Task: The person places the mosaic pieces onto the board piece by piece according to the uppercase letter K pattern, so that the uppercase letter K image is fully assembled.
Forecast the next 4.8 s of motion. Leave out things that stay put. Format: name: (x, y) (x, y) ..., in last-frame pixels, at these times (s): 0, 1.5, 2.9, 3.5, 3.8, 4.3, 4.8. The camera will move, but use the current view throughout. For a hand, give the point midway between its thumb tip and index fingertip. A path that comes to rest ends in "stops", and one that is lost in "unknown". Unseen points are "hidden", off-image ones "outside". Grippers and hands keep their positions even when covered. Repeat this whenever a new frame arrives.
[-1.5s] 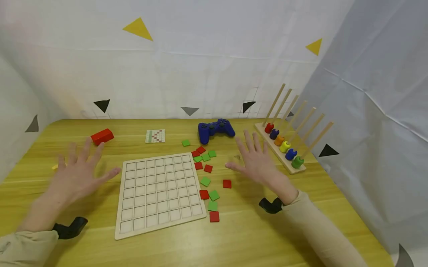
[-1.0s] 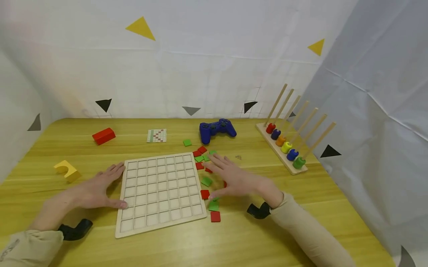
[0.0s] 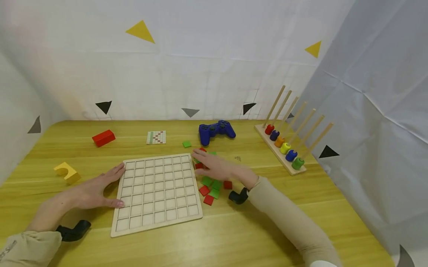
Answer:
green square tile: (187, 144) (181, 146) (145, 161) stops
right hand: (197, 163) (188, 149) (150, 161) (149, 161) (148, 161) (150, 161) (157, 159)

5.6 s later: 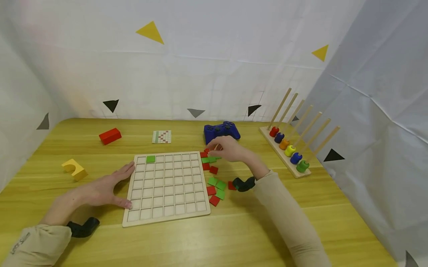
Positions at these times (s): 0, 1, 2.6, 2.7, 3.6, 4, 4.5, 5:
green square tile: (217, 156) (218, 156) (220, 157) (220, 157) (219, 155) (206, 156) (172, 156) (153, 161)
right hand: (212, 152) (224, 156) (226, 157) (226, 157) (224, 156) (211, 157) (178, 157) (159, 161)

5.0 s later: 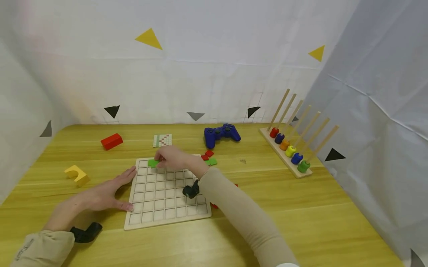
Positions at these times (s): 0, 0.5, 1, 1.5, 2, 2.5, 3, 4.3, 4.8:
right hand: (160, 164) (156, 166) (156, 170) (156, 169) (156, 170) (157, 170) (157, 170) (217, 158) (219, 162)

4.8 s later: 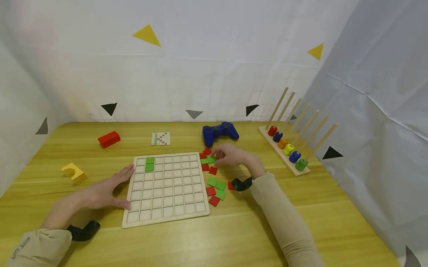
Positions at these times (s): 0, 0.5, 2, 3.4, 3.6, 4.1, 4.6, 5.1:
green square tile: (211, 159) (212, 162) (212, 160) (168, 159) (162, 161) (154, 167) (149, 173) (148, 176)
right hand: (217, 161) (218, 162) (219, 159) (175, 160) (169, 161) (159, 167) (155, 174) (155, 176)

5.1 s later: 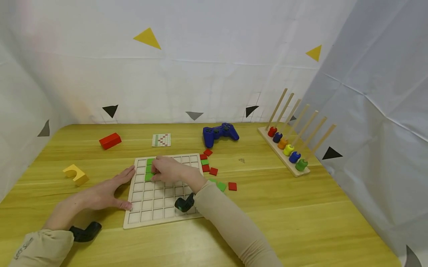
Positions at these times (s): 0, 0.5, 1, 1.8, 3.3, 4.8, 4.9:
right hand: (156, 177) (156, 177) (155, 177) (163, 171) (212, 161) stops

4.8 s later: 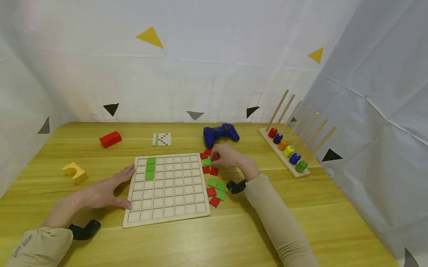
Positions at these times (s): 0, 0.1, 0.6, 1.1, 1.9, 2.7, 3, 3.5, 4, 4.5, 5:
green square tile: (207, 162) (207, 162) (208, 162) (209, 161) (193, 160) (152, 175) (150, 180) (148, 184) stops
right hand: (215, 163) (215, 163) (215, 163) (216, 162) (202, 160) (161, 175) (157, 181) stops

